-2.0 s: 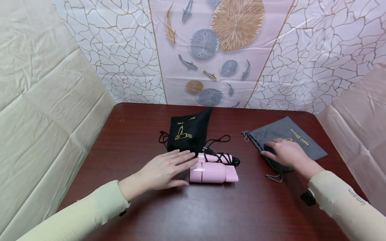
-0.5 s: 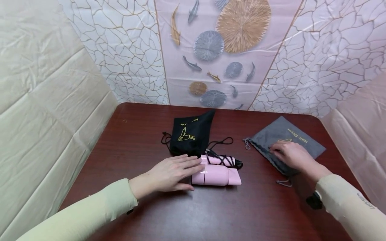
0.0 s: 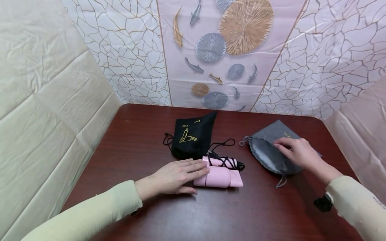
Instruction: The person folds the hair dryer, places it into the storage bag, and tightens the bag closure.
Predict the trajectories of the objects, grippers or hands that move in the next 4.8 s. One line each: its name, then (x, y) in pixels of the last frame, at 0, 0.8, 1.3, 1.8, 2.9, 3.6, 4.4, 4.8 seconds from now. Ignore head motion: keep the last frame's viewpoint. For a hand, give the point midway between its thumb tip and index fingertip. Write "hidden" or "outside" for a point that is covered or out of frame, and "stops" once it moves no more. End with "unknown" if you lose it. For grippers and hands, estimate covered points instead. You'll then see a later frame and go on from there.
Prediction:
pink folding hair dryer with black cord: (218, 173) (218, 173) (220, 174) (226, 171) (233, 160) (239, 165) (235, 163) (233, 164)
grey drawstring storage bag: (278, 148) (272, 152) (270, 152) (268, 153) (270, 160) (262, 159) (252, 158) (249, 158)
left hand: (206, 181) (208, 180) (211, 180) (216, 180) (230, 167) (234, 174) (236, 170) (233, 170)
right hand: (276, 145) (276, 142) (273, 146) (270, 146) (261, 151) (253, 147) (247, 149) (244, 150)

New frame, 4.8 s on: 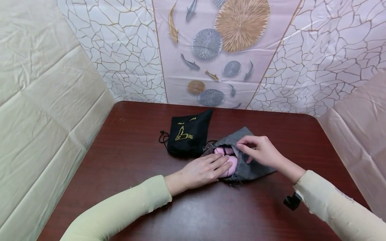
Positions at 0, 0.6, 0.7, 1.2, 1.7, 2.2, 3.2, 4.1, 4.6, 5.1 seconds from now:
pink folding hair dryer with black cord: (229, 161) (227, 162) (226, 162) (224, 164) (226, 163) (229, 164) hidden hidden hidden (237, 165)
grey drawstring storage bag: (245, 155) (242, 155) (242, 155) (242, 155) (243, 153) (247, 153) (246, 154) (236, 147) stops
left hand: (230, 167) (228, 171) (227, 171) (219, 167) (222, 166) (223, 164) (213, 152) (219, 163) (211, 162) (215, 160)
right hand: (240, 148) (238, 147) (238, 147) (237, 147) (238, 149) (240, 151) (234, 171) (247, 164) (259, 171) (258, 173)

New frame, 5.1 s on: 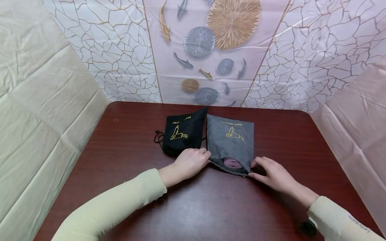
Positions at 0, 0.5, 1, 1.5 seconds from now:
left hand: (211, 159) (209, 159) (204, 151) (190, 148)
right hand: (253, 171) (253, 174) (271, 162) (289, 158)

